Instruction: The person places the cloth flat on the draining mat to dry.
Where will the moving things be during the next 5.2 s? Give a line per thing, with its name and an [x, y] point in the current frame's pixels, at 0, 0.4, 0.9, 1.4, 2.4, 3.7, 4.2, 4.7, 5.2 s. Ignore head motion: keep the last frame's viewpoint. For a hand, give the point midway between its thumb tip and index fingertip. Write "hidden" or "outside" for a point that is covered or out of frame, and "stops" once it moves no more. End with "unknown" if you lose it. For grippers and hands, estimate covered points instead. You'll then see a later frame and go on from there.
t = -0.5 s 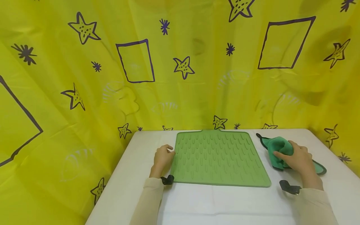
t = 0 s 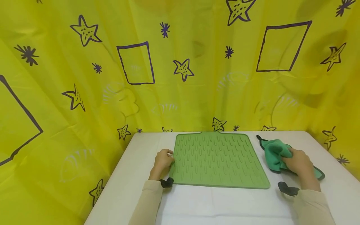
green cloth with black trim: [281, 156] [280, 155] [277, 150] [265, 143] [236, 144] [216, 155] stops
left hand: [176, 157] [175, 158] [174, 157] [174, 157] [175, 157] [175, 157] [175, 157] [189, 155] [212, 168]
right hand: [290, 155] [293, 154] [290, 145] [278, 137] [248, 138] [227, 149] [223, 157] [227, 156] [233, 166]

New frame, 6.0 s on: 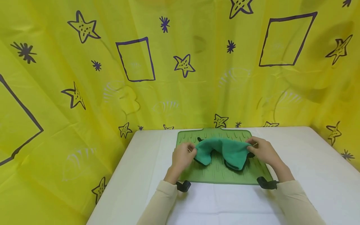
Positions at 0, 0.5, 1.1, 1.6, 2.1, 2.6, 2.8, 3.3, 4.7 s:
green cloth with black trim: [223, 151] [223, 153] [221, 155] [221, 155] [215, 153] [218, 151] [219, 154] [218, 159] [217, 163]
left hand: [198, 150] [195, 148] [192, 153] [193, 156] [189, 147] [184, 142] [183, 141] [185, 151] [189, 158]
right hand: [249, 146] [251, 147] [252, 149] [249, 159] [240, 156] [252, 149] [254, 148] [253, 157] [252, 163]

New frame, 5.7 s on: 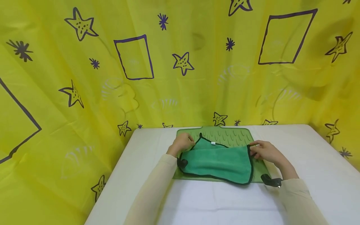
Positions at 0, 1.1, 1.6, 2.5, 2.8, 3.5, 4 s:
green cloth with black trim: [217, 161] [218, 159] [218, 154] [217, 157] [216, 156] stops
left hand: [197, 144] [198, 143] [196, 134] [191, 141] [189, 137] [187, 130] [189, 134]
right hand: [253, 146] [255, 141] [254, 140] [249, 145] [248, 138] [245, 131] [243, 138]

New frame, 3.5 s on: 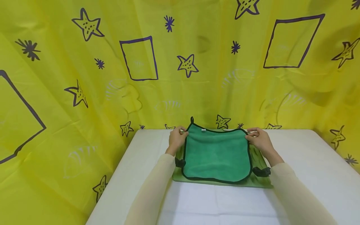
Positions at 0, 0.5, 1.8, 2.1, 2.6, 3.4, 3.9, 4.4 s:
left hand: [190, 132] [191, 136] [190, 139] [189, 158] [198, 179] [196, 170] [198, 169] unknown
right hand: [249, 134] [246, 141] [245, 137] [247, 152] [248, 172] [255, 168] [250, 164] unknown

